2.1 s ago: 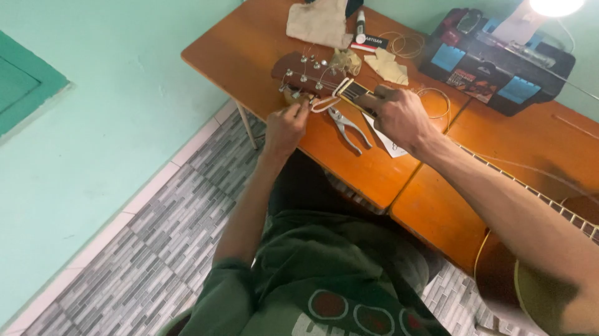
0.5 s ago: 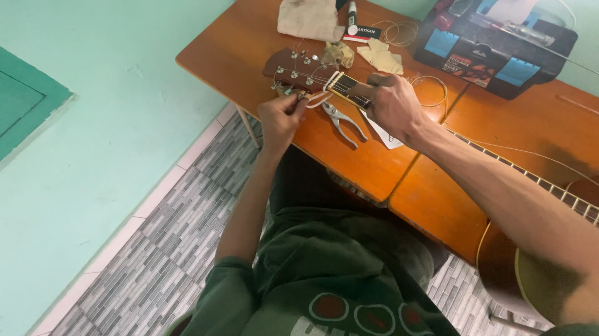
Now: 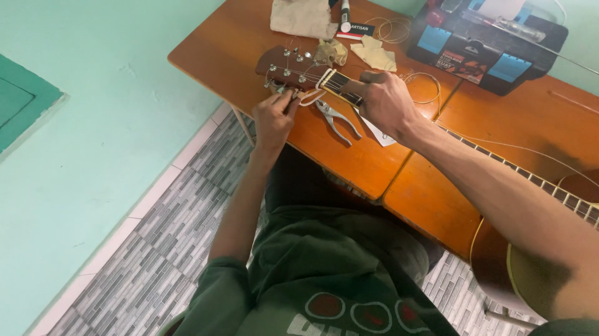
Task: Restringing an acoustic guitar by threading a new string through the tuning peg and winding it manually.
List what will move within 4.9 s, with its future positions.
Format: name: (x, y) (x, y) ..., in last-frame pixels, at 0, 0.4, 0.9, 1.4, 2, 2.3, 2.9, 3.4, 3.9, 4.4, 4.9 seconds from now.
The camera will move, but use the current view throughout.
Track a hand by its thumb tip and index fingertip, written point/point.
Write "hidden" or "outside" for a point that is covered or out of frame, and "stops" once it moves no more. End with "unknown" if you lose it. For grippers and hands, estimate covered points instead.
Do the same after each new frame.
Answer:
left hand: (300, 98)/(295, 93) (292, 91)/(299, 100) (291, 93)/(299, 107) (291, 93)/(303, 106) (288, 87)/(303, 101) (299, 101)/(292, 97) (298, 99)/(291, 104) (299, 102)/(293, 97) (299, 97)/(298, 114) (300, 95)/(300, 111) (294, 91)/(305, 102)

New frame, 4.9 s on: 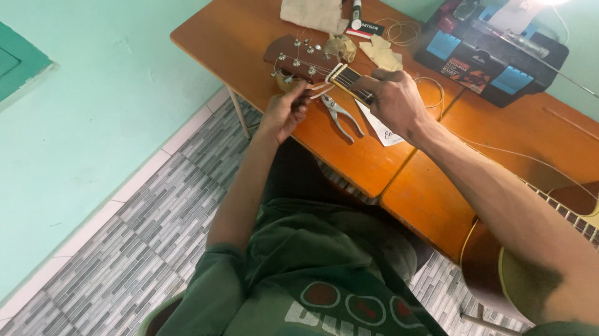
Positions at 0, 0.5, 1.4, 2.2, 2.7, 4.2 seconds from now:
left hand: (305, 81)/(314, 94) (302, 80)/(312, 94) (304, 91)/(301, 83) (302, 80)/(315, 97) (298, 79)/(314, 101) (302, 83)/(309, 94)
right hand: (379, 93)/(358, 95) (379, 94)/(357, 93) (384, 93)/(355, 88) (385, 94)/(355, 88) (377, 92)/(357, 94) (413, 133)/(395, 121)

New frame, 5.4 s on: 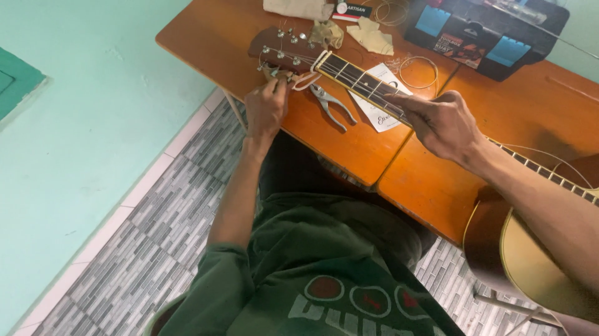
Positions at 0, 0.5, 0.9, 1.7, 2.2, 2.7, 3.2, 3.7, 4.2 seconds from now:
left hand: (295, 81)/(285, 87) (298, 80)/(294, 89) (287, 71)/(297, 85) (294, 85)/(287, 88) (296, 83)/(291, 83) (293, 83)/(288, 79) (291, 81)/(290, 76) (297, 80)/(294, 88) (296, 82)/(292, 77)

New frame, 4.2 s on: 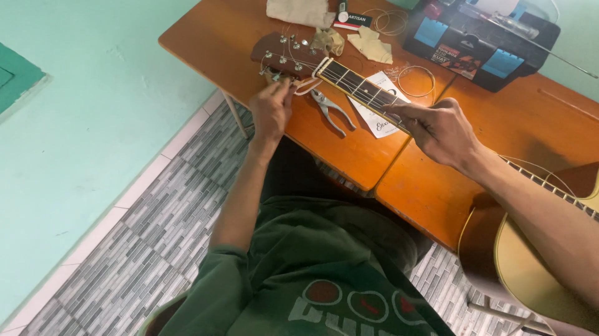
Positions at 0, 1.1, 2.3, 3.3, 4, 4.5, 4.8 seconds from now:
left hand: (296, 88)/(293, 83) (290, 76)/(298, 90) (297, 89)/(293, 85) (298, 88)/(291, 101) (296, 84)/(295, 80) (292, 85)/(296, 101) (297, 86)/(296, 90)

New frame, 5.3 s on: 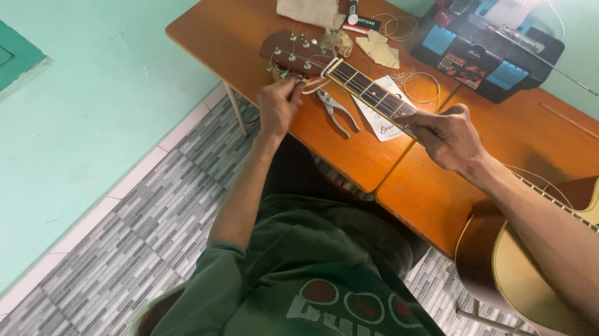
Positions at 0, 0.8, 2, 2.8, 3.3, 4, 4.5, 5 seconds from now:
left hand: (305, 85)/(303, 95) (296, 73)/(305, 89) (305, 85)/(301, 83) (301, 79)/(308, 88) (298, 75)/(305, 88) (300, 85)/(296, 80) stops
right hand: (412, 126)/(401, 129) (415, 124)/(400, 127) (413, 126)/(403, 131) (432, 113)/(411, 105) (425, 118)/(403, 116) stops

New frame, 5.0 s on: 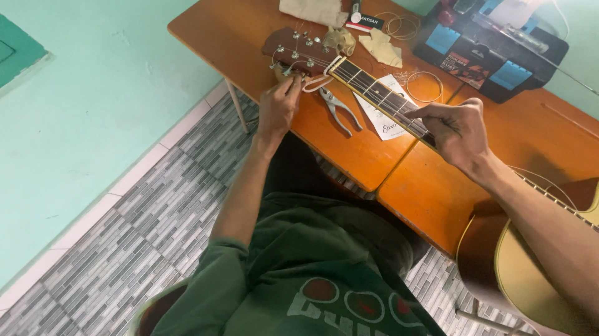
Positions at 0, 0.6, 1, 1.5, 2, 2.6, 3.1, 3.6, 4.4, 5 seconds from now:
left hand: (305, 85)/(301, 78) (305, 85)/(306, 82) (310, 82)/(309, 87) (308, 80)/(310, 89) (304, 86)/(303, 86) (304, 84)/(306, 84) (301, 79)/(306, 82) (299, 74)/(307, 89) (299, 76)/(304, 81) (300, 75)/(310, 84)

